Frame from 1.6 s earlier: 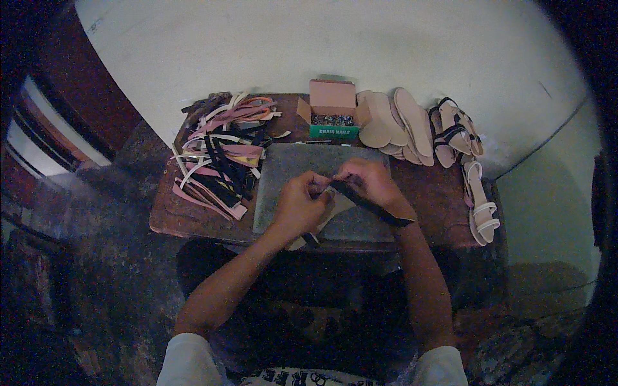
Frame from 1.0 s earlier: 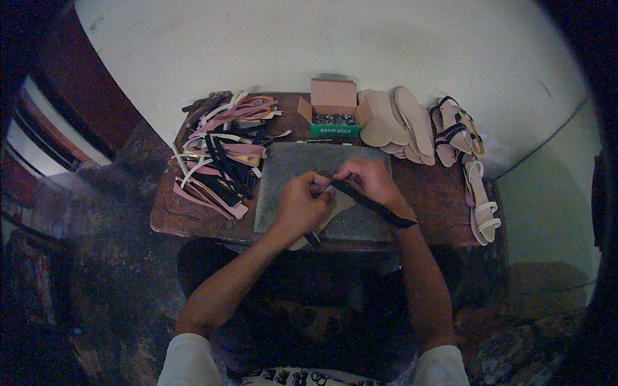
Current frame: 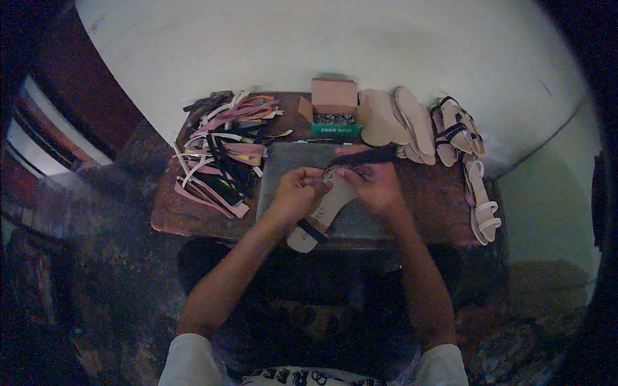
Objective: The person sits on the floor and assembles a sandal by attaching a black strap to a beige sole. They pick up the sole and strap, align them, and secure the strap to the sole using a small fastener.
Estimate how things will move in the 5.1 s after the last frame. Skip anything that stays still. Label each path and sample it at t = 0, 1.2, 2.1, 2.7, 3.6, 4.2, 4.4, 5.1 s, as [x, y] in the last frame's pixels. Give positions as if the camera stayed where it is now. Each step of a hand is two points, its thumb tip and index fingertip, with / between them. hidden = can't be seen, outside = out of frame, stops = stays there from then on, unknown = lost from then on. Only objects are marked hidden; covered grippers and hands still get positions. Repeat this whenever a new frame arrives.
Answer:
beige sandal sole: [326, 207] [318, 178] [321, 176] [342, 172] [339, 218] stops
black strap: [363, 157] [323, 149] [326, 147] [341, 159] [330, 211] [335, 209] [336, 208] [338, 202]
left hand: [330, 185]/[325, 178] [309, 162]/[307, 160] [308, 165]/[299, 163] [321, 178]/[308, 164] [320, 200]/[316, 189] [319, 198]/[317, 192] stops
right hand: [341, 174]/[342, 155] [349, 160]/[355, 152] [348, 158]/[348, 148] [355, 164]/[359, 149] [341, 196]/[330, 188] [345, 194]/[333, 182] [344, 190]/[335, 181] [350, 183]/[334, 174]

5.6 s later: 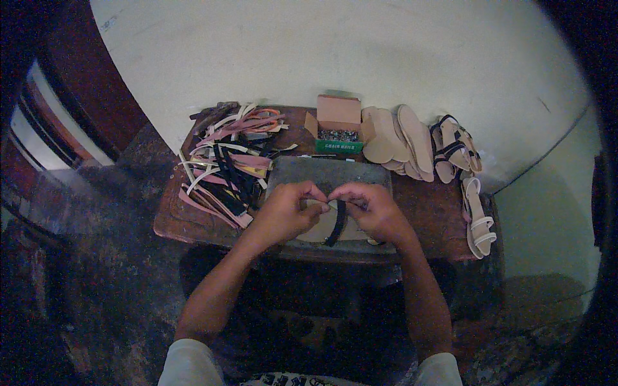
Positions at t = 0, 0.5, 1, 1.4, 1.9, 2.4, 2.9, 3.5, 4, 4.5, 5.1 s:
beige sandal sole: [344, 229] [345, 230] [343, 233] [343, 219] [344, 204] [341, 192] [340, 187] [316, 159] [337, 179] [339, 181] [341, 186]
black strap: [340, 222] [339, 224] [335, 226] [335, 217] [339, 210] [331, 195] [329, 193] [307, 169] [331, 183] [333, 185] [336, 189]
left hand: [326, 210]/[321, 206] [326, 209]/[321, 206] [322, 214]/[319, 207] [321, 212]/[320, 204] [323, 200]/[323, 193] [317, 192]/[319, 191] [318, 189]/[317, 185] [297, 172]/[296, 166] [319, 185]/[315, 182] [321, 187]/[318, 183] [323, 190]/[318, 185]
right hand: [348, 208]/[335, 196] [349, 211]/[335, 200] [345, 216]/[333, 203] [342, 207]/[332, 193] [342, 204]/[334, 193] [344, 196]/[338, 176] [347, 186]/[340, 179] [370, 171]/[367, 162] [385, 193]/[381, 187] [380, 194]/[378, 188] [374, 182]/[372, 172]

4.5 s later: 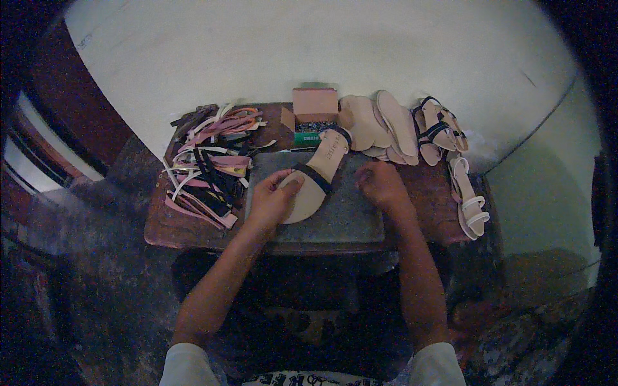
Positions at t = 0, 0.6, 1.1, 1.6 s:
beige sandal sole: [320, 173] [322, 177] [329, 191] [325, 195]
black strap: [314, 177] [317, 180] [326, 190] [330, 192]
left hand: [302, 180]/[299, 176] [303, 183]/[299, 178] [310, 190]/[304, 180] [313, 192]/[308, 181]
right hand: [364, 182]/[362, 176] [356, 170]/[353, 161] [340, 183]/[337, 178] [334, 187]/[328, 177]

